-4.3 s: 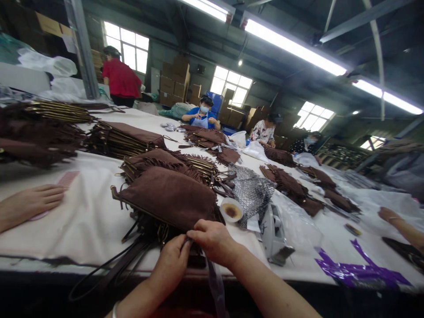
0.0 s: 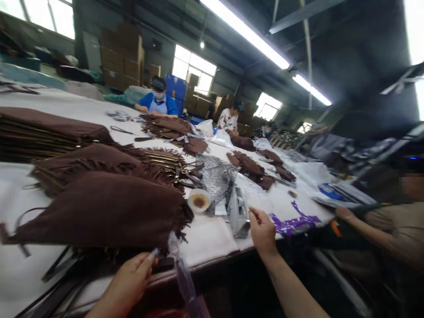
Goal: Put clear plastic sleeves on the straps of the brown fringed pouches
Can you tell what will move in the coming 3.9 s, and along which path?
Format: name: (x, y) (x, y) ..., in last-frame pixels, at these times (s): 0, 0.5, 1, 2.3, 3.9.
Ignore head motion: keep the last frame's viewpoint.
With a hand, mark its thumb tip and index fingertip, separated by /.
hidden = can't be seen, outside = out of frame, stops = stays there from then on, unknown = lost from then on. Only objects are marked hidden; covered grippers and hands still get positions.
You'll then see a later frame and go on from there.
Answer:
clear plastic sleeve: (184, 274) (184, 274) (184, 274) (175, 297) (165, 257)

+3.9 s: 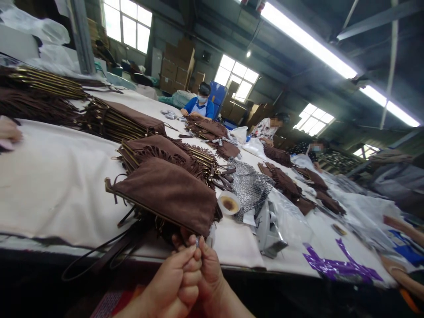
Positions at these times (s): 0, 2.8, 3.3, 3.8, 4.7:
brown fringed pouch: (156, 149) (156, 149) (156, 149) (166, 159) (169, 171)

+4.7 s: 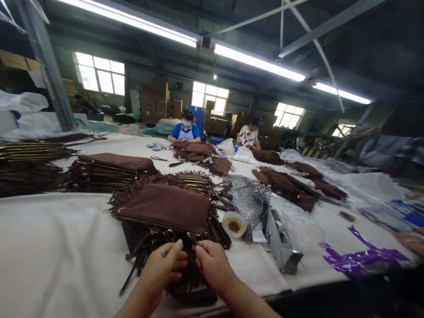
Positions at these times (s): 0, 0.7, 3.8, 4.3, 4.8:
left hand: (186, 241)/(187, 251) (193, 234)/(189, 247) unknown
right hand: (192, 246)/(192, 257) (212, 264)/(208, 275) (271, 238)/(264, 238) (279, 238)/(273, 240) (268, 248)/(261, 248)

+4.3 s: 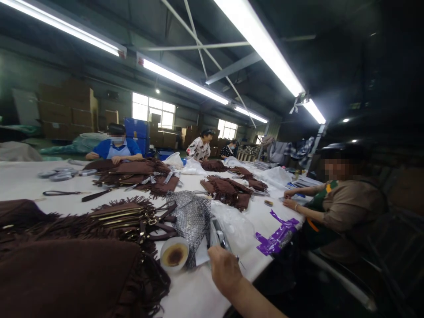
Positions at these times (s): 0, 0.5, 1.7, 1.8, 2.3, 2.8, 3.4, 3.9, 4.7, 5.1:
brown fringed pouch: hidden (19, 311) (50, 298) (46, 300) (46, 292) (66, 297) (58, 296) (49, 297) (42, 299) (40, 302)
clear plastic sleeve: hidden (198, 268) outside outside outside outside outside outside outside outside
right hand: (216, 256)/(211, 261) (194, 284)/(188, 288) outside outside outside outside outside outside outside outside

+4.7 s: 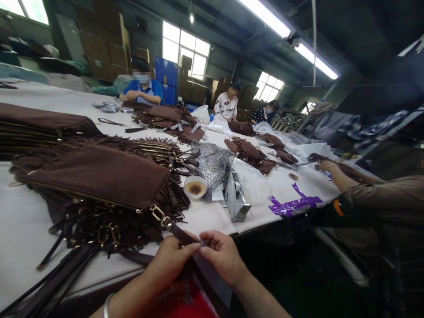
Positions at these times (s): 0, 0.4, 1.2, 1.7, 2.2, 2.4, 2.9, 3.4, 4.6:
clear plastic sleeve: (213, 274) (207, 268) (177, 248) (159, 255) (155, 245) (158, 251) (156, 257) (156, 246) (134, 245)
left hand: (199, 244)/(201, 244) (159, 213)/(163, 212) (137, 221)/(145, 215) (150, 220)/(158, 228) (147, 207)/(154, 212) (147, 221)/(157, 227) (160, 210)/(165, 213) (155, 221)/(160, 228) (138, 255)/(142, 262)
right hand: (199, 250)/(199, 237) (196, 248)/(197, 232) (160, 213)/(157, 209) (149, 202)/(153, 198) (152, 241)/(156, 256) (151, 228)/(155, 242) (152, 256)/(154, 262) (147, 234)/(148, 241) (156, 187)/(142, 202)

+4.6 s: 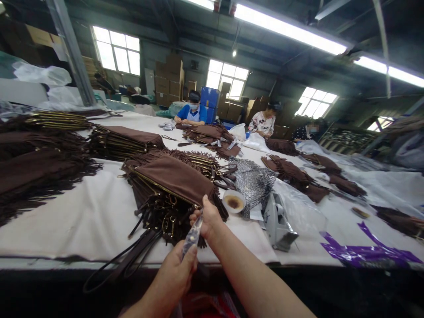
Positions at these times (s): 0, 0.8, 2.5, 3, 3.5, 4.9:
clear plastic sleeve: (192, 237) (189, 248) hidden hidden (195, 227) (186, 234)
left hand: (199, 244)/(198, 253) (200, 267)/(192, 262) unknown
right hand: (208, 192)/(197, 202) (192, 197)/(199, 210) (275, 223)/(271, 217) (295, 221)/(295, 224) (276, 246)/(280, 256) (185, 242)/(185, 237)

